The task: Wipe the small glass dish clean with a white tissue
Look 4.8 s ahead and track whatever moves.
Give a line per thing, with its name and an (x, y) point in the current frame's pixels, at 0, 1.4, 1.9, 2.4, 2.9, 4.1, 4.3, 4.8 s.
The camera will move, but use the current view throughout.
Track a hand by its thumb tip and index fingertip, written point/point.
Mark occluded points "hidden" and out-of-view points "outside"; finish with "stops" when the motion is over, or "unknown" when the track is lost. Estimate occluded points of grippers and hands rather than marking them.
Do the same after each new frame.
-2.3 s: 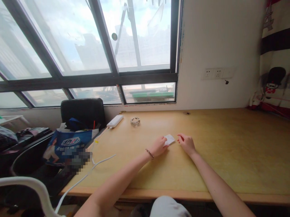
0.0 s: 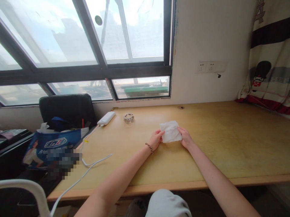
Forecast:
white tissue: (170, 132) (172, 131) (173, 139) (173, 138) (173, 131) (173, 136) (173, 138) (175, 131)
small glass dish: (129, 118) (154, 119) (169, 129) (169, 132) (164, 128) (168, 131) stops
left hand: (165, 132)/(168, 130) (155, 127)/(156, 125) (169, 138)/(172, 134) (169, 133)/(169, 134) (166, 131)/(164, 130) (170, 135)/(167, 132) (172, 139)/(169, 133) (170, 136)/(169, 134)

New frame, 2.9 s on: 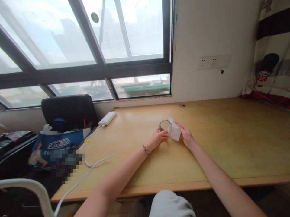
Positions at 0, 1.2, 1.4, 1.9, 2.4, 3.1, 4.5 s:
white tissue: (174, 130) (175, 135) (175, 137) (177, 130) (175, 134) (174, 135) (176, 133)
small glass dish: (165, 128) (170, 130) (170, 131) (170, 130) (170, 133) stops
left hand: (167, 131)/(166, 130) (172, 135)/(169, 131) (174, 138)/(171, 132) (172, 135)/(171, 133) (173, 139)/(173, 134) (171, 135)/(171, 137) (164, 129)/(171, 136)
right hand: (179, 125)/(176, 122) (174, 129)/(172, 130) (174, 131)/(173, 131) (175, 129)/(175, 127) (174, 131)/(172, 131) (172, 134)/(171, 131) (175, 131)/(175, 133)

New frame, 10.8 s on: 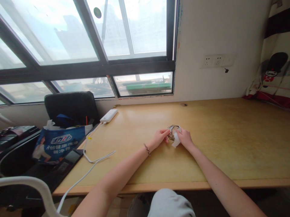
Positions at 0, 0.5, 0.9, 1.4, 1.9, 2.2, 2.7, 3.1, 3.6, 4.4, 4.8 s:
white tissue: (176, 138) (176, 138) (176, 136) (176, 139) (175, 135) (175, 137) (175, 137) (177, 135) (176, 133) (177, 134) (178, 132)
small glass dish: (174, 133) (172, 133) (171, 135) (172, 133) (170, 136) (171, 138) (173, 131) (172, 134) (174, 130) (174, 129) (177, 126)
right hand: (177, 130)/(176, 133) (174, 132)/(175, 132) (175, 131)/(175, 129) (176, 130)/(176, 127) (174, 131)/(175, 126) (172, 133)/(173, 129) (176, 129)/(174, 133) (179, 131)/(177, 129) (177, 128)/(176, 133) (175, 130)/(173, 131) (177, 131)/(178, 128)

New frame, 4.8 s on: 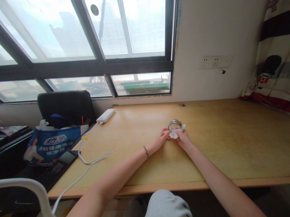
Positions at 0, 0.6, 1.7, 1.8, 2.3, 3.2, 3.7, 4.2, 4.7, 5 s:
white tissue: (176, 133) (171, 132) (167, 133) (165, 132) (166, 129) (161, 131) (168, 128) (168, 131) (168, 142) (165, 135)
small glass dish: (175, 127) (171, 127) (174, 131) (173, 132) (172, 133) (172, 133) (175, 132) (174, 135) stops
left hand: (170, 132)/(170, 130) (170, 131)/(172, 130) (165, 129)/(165, 134) (164, 129)/(164, 133) (168, 132)/(167, 127) (161, 131)/(161, 128) (165, 135)/(169, 128) (167, 139)/(174, 133) (166, 141)/(175, 137) (165, 140)/(171, 139)
right hand: (174, 131)/(176, 129) (172, 130)/(168, 127) (178, 125)/(174, 129) (177, 126)/(173, 130) (175, 127)/(172, 130) (176, 127)/(171, 132) (179, 125)/(175, 129) (178, 126)/(174, 133) (178, 127)/(175, 134) (176, 128)/(172, 134)

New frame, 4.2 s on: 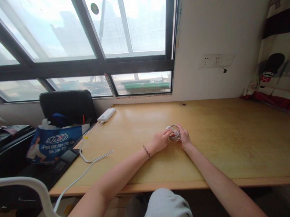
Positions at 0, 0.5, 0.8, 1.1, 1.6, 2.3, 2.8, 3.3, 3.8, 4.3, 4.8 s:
white tissue: (169, 130) (168, 141) (166, 134) (167, 131) (166, 139) (165, 131) (166, 135) (165, 133) (164, 131) (167, 132) (167, 133)
left hand: (167, 139)/(175, 132) (166, 140)/(176, 137) (166, 139)/(171, 138) (164, 140)/(174, 132) (164, 142)/(175, 137) (164, 141)/(172, 135) (165, 142)/(175, 137) unknown

